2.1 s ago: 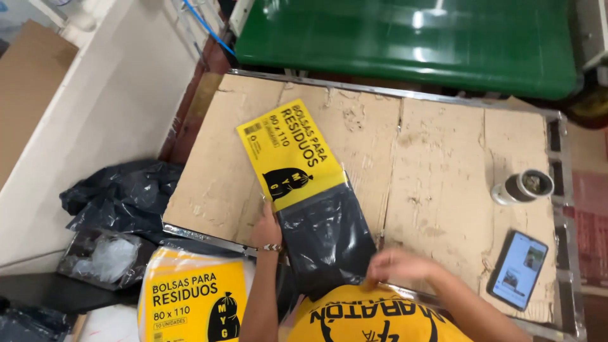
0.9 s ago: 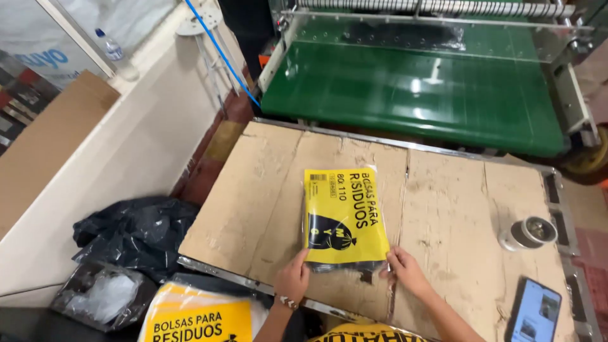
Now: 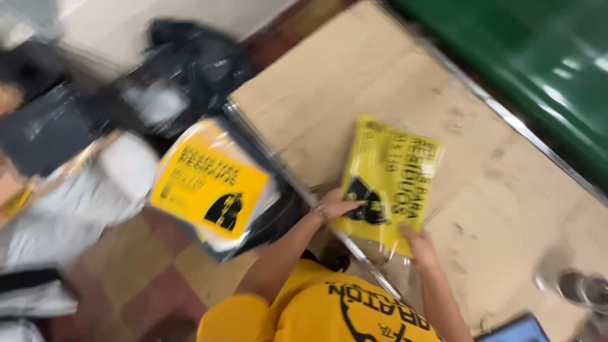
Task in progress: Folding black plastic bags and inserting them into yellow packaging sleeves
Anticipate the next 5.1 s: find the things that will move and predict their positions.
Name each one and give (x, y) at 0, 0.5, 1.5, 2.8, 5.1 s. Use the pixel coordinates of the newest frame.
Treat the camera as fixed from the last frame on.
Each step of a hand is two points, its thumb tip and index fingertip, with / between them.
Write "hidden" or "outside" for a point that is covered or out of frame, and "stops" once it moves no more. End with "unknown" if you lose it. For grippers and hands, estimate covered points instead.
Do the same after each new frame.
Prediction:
yellow printed packaging sleeve: (389, 185) (410, 245) outside outside outside
left hand: (363, 204)/(358, 197) (376, 251)/(389, 246) (444, 278)/(433, 277) (480, 102)/(465, 109) (448, 21)/(461, 12)
right hand: (401, 222)/(402, 226) (422, 293)/(407, 270) outside outside (531, 236)/(525, 232)

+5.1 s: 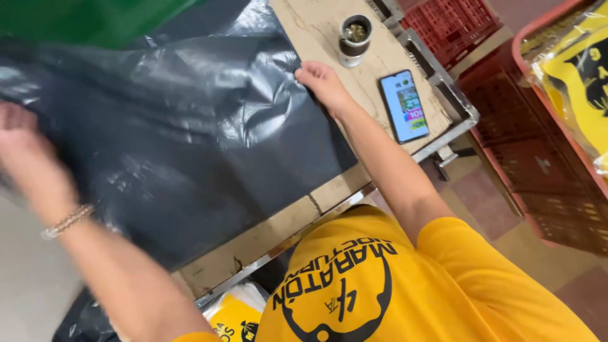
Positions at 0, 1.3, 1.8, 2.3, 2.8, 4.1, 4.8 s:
black plastic bags: (176, 143) (229, 145) (216, 130) (233, 158) (259, 163) (229, 156) (225, 164)
left hand: (35, 138)/(27, 117) (238, 144)/(216, 123) (244, 132)/(225, 115) (109, 156)/(156, 138) (152, 169)/(142, 166) (169, 236)/(167, 232) (209, 209)/(177, 194)
right hand: (296, 80)/(294, 81) (252, 131)/(251, 105) (256, 44)/(275, 28) (294, 87)/(280, 79) (318, 93)/(311, 88) (305, 147)/(310, 143) (286, 128)/(288, 98)

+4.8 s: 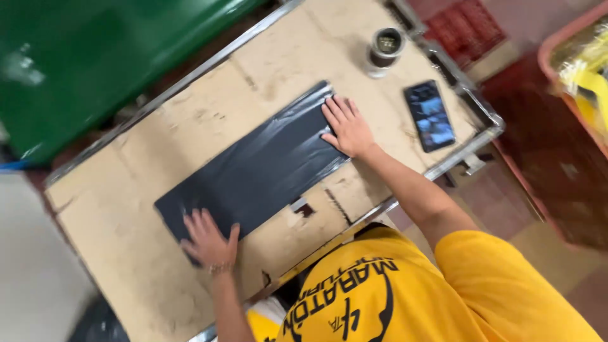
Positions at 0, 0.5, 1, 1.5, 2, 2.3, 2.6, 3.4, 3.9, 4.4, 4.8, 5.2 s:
black plastic bags: (257, 176) (262, 169) (275, 174) (310, 176) (297, 179) (294, 182) (293, 181) (257, 211) (277, 171) (279, 171) (303, 199) (337, 203)
yellow printed packaging sleeve: (255, 333) (255, 333) (255, 333) (255, 333) (255, 333) (255, 333) (255, 333) (255, 333) outside outside outside (180, 149)
left hand: (239, 222)/(207, 209) (233, 240)/(232, 230) (246, 255)/(246, 256) (254, 176)/(275, 191) (253, 195)/(250, 207) (268, 161)/(255, 164) (270, 147)/(260, 150) (239, 275)/(226, 278) (278, 324)/(266, 333) outside (188, 275)/(186, 271) (257, 174)/(247, 171)
right hand: (319, 138)/(321, 108) (452, 157)/(460, 142) (335, 201)/(327, 184) (331, 209)/(325, 212) (385, 198)/(378, 198) (455, 157)/(461, 145) (445, 151)/(447, 137) (287, 175)/(293, 172) (291, 162)/(292, 156) (297, 160)/(295, 153) (320, 185)/(329, 174) (372, 190)/(374, 188)

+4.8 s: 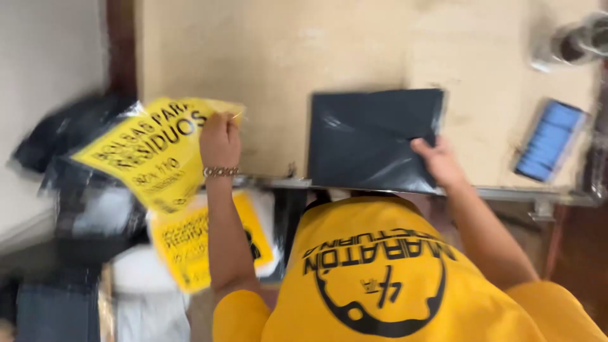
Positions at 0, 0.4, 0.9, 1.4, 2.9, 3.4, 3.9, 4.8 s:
black plastic bags: (375, 141) (405, 167) (400, 160) (376, 137) (380, 182) hidden hidden hidden
yellow printed packaging sleeve: (161, 152) (311, 2) (335, 27) (325, 19) (369, 108) (486, 209) outside outside
left hand: (231, 127)/(231, 122) (348, 87)/(343, 77) (346, 98)/(351, 87) (293, 107)/(294, 91) (321, 199)/(333, 179) unknown
right hand: (406, 139)/(416, 137) (447, 178)/(447, 179) (437, 173)/(436, 173) (417, 184)/(413, 183) (421, 171)/(423, 179) (443, 214)/(456, 199) outside (532, 181)/(548, 169)

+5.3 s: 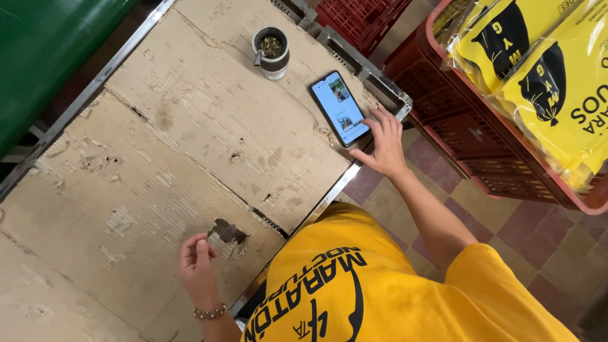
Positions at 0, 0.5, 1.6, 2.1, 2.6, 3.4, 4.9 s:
black plastic bags: hidden hidden outside (78, 199) (120, 235) (170, 195) (211, 215)
left hand: (201, 240)/(207, 237) (181, 214)/(182, 211) (44, 185)/(58, 171) unknown
right hand: (350, 152)/(362, 121) (346, 154)/(364, 114) (270, 177)/(257, 158) (232, 171)/(228, 166) (234, 133)/(235, 130) (314, 175)/(322, 171) (252, 105)/(240, 108)

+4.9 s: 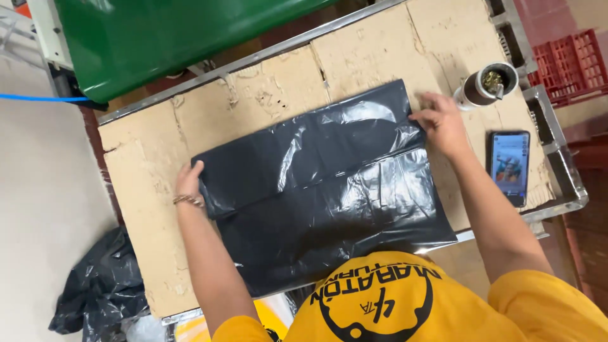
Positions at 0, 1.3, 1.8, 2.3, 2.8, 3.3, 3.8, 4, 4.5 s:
black plastic bags: (323, 190) (312, 209) (312, 207) (317, 202) (342, 201) (345, 190) (344, 189) (347, 190) (348, 192)
left hand: (205, 158)/(200, 156) (325, 228)/(312, 207) (308, 206)/(305, 175) (275, 251)/(275, 243) (296, 190)/(293, 210) (298, 194)/(290, 204) (299, 190)/(291, 199) (317, 169)/(306, 172) (336, 146)/(330, 141)
right hand: (420, 118)/(410, 116) (325, 246)/(316, 212) (307, 211)/(313, 175) (322, 247)/(314, 213) (355, 235)/(352, 237) (506, 225)/(510, 208) (504, 213)/(503, 197) (498, 214)/(500, 199) (425, 220)/(427, 200)

